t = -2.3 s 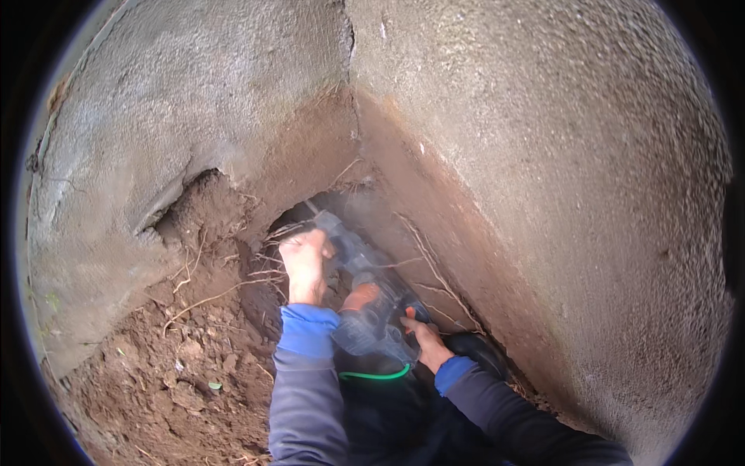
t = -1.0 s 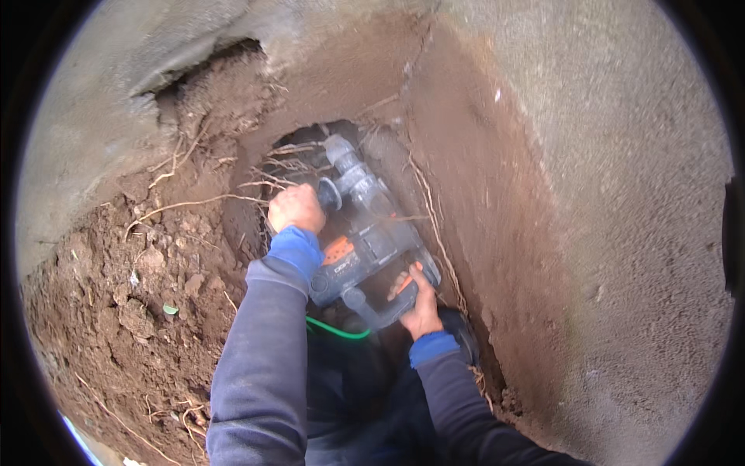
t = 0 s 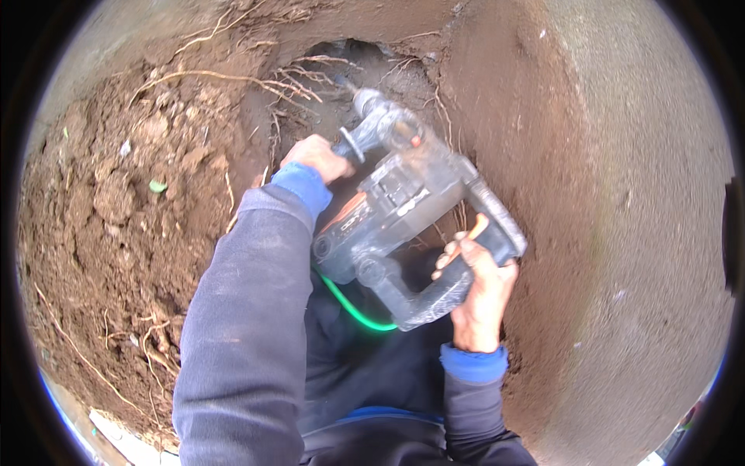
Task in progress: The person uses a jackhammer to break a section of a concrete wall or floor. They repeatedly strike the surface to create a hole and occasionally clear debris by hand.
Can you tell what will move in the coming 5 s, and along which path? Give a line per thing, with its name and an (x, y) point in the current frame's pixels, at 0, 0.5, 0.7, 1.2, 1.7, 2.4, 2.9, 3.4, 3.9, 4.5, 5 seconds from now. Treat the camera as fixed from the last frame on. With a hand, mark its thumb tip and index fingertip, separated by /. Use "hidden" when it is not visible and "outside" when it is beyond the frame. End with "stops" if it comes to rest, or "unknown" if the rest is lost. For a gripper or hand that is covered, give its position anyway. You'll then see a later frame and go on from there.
gray and orange electric jackhammer: (407, 192) (419, 195) (426, 196) (442, 177) (424, 168) (367, 177) (416, 215) (405, 207) (391, 187) (376, 190) (386, 197)
left hand: (348, 173)/(328, 165) (364, 154)/(342, 153) (367, 154)/(348, 151) (366, 146)/(349, 145) (352, 132)/(327, 132) (330, 169)/(320, 175) (344, 170)/(322, 167) (334, 171)/(318, 168) (320, 148)/(303, 148) (329, 157)/(319, 155) (328, 161)/(314, 156)
right hand: (464, 241)/(469, 226) (445, 296)/(458, 282) (457, 301)/(476, 277) (522, 226)/(516, 214) (495, 220)/(492, 215) (413, 184)/(418, 162) (486, 285)/(489, 274) (457, 260)/(460, 255) (448, 237)/(452, 235) (431, 245)/(431, 239) (438, 245)/(447, 247)

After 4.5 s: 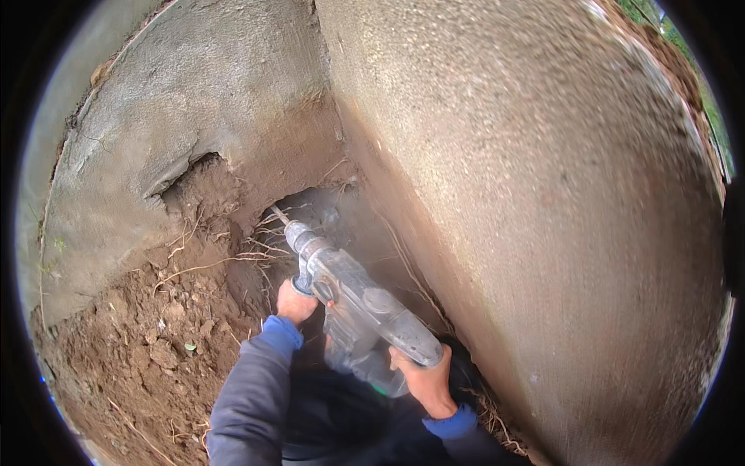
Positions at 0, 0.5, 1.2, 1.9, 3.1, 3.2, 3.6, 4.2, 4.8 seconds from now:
gray and orange electric jackhammer: (353, 309) (358, 315) (370, 331) (349, 298) (358, 295) (353, 284) (324, 272) (304, 261) (316, 256)
left hand: (317, 286)/(311, 285) (311, 295)/(301, 293) (331, 307)/(318, 306) (316, 281)/(312, 282) (337, 269)/(328, 268) (330, 262)/(321, 259) (329, 253)/(323, 248) (313, 259)/(313, 253) (316, 238)/(319, 233)
right hand: (393, 349)/(393, 344) (406, 344)/(415, 343) (413, 372)/(420, 369) (386, 318)/(386, 312) (367, 343)/(373, 330) (359, 329)/(365, 313) (305, 323)/(314, 308) (281, 311)/(290, 296) (304, 297)/(314, 281)

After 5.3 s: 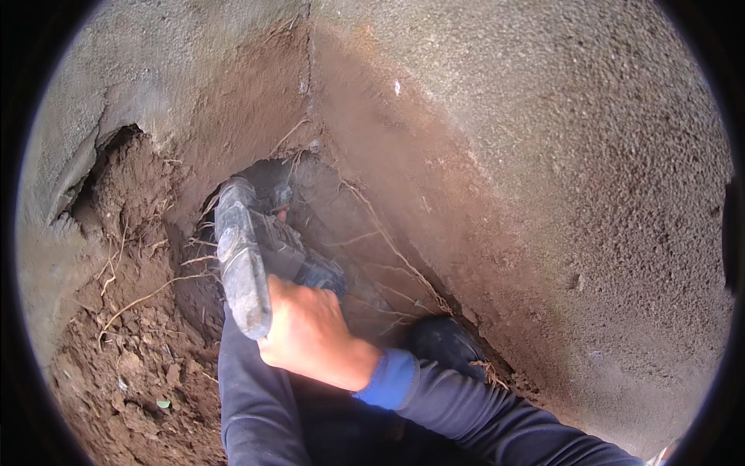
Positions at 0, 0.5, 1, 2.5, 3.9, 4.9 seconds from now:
gray and orange electric jackhammer: (258, 247) (272, 244) (312, 257) (286, 232) (322, 276) (290, 224)
left hand: (251, 236)/(255, 224) (255, 224)/(261, 207) (272, 237)/(257, 237) (267, 207)/(283, 204) (317, 226)/(320, 221) (262, 207)/(278, 199)
right hand: (269, 316)/(275, 304) (284, 310)/(290, 295) (342, 294)/(345, 288) (305, 284)/(297, 263) (345, 354)/(348, 330) (314, 273)/(310, 256)

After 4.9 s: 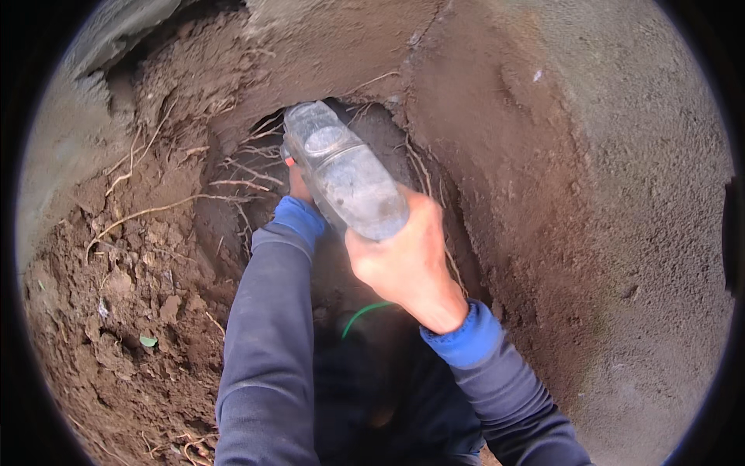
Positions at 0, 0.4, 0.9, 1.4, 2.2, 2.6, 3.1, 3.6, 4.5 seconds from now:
gray and orange electric jackhammer: (338, 172) (367, 238) (351, 244) (355, 237) (364, 247) (356, 247) (363, 234) (325, 221) (304, 213)
left hand: (304, 151)/(323, 147) (330, 210)/(314, 211) (304, 214)/(297, 210) (307, 198)/(296, 185) (295, 206)/(293, 201) (290, 220)/(282, 211) (312, 210)/(287, 208) (297, 183)/(309, 189) (320, 158)/(335, 170)
right hand: (367, 227)/(367, 209) (407, 286)/(403, 282) (402, 284)/(408, 282) (406, 260)/(407, 271) (420, 268)/(422, 260) (416, 279)/(418, 271) (418, 289)/(421, 277) (330, 312)/(334, 281) (267, 300)/(280, 303)

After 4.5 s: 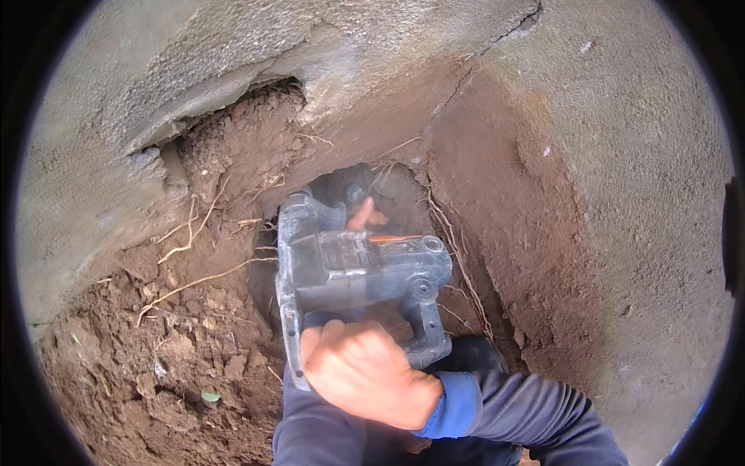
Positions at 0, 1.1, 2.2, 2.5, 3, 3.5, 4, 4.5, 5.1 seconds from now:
gray and orange electric jackhammer: (343, 270) (321, 256) (364, 315) (378, 303) (364, 279) (371, 270) (372, 235) (341, 246) (343, 245)
left hand: (347, 215)/(362, 225) (312, 231)/(328, 235) (344, 283)/(336, 282) (349, 267)/(338, 265) (341, 241)/(335, 241) (349, 236)/(348, 235) (344, 216)/(351, 216) (341, 245)/(337, 245) (335, 237)/(322, 236)
right hand: (326, 352)/(339, 353) (325, 315)/(329, 297) (421, 390)/(425, 362) (448, 388)/(451, 360) (417, 355)/(420, 320) (424, 350)/(421, 316) (424, 297)/(415, 272) (365, 318)/(381, 300) (375, 305)/(388, 279)

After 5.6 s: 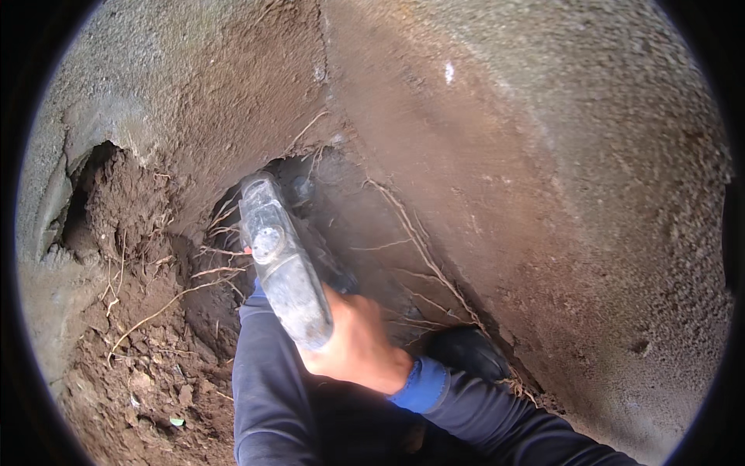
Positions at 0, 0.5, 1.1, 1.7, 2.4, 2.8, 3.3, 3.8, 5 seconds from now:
gray and orange electric jackhammer: (285, 256) (311, 251) (366, 297) (343, 270) (364, 282) (334, 260) (322, 239) (332, 267) (364, 304)
left hand: (294, 239)/(282, 239) (295, 233)/(283, 233) (309, 274)/(294, 272) (295, 251)/(278, 251) (310, 262)/(293, 265) (297, 216)/(307, 220) (291, 208)/(295, 209) (295, 245)/(280, 244) (405, 383)/(382, 372)
right hand: (299, 329)/(301, 286) (324, 323)/(326, 290) (427, 333)/(431, 326) (387, 296)/(390, 293) (432, 326)/(433, 315) (338, 333)/(336, 312) (321, 291)/(322, 279) (367, 323)/(369, 318) (398, 364)/(405, 346)

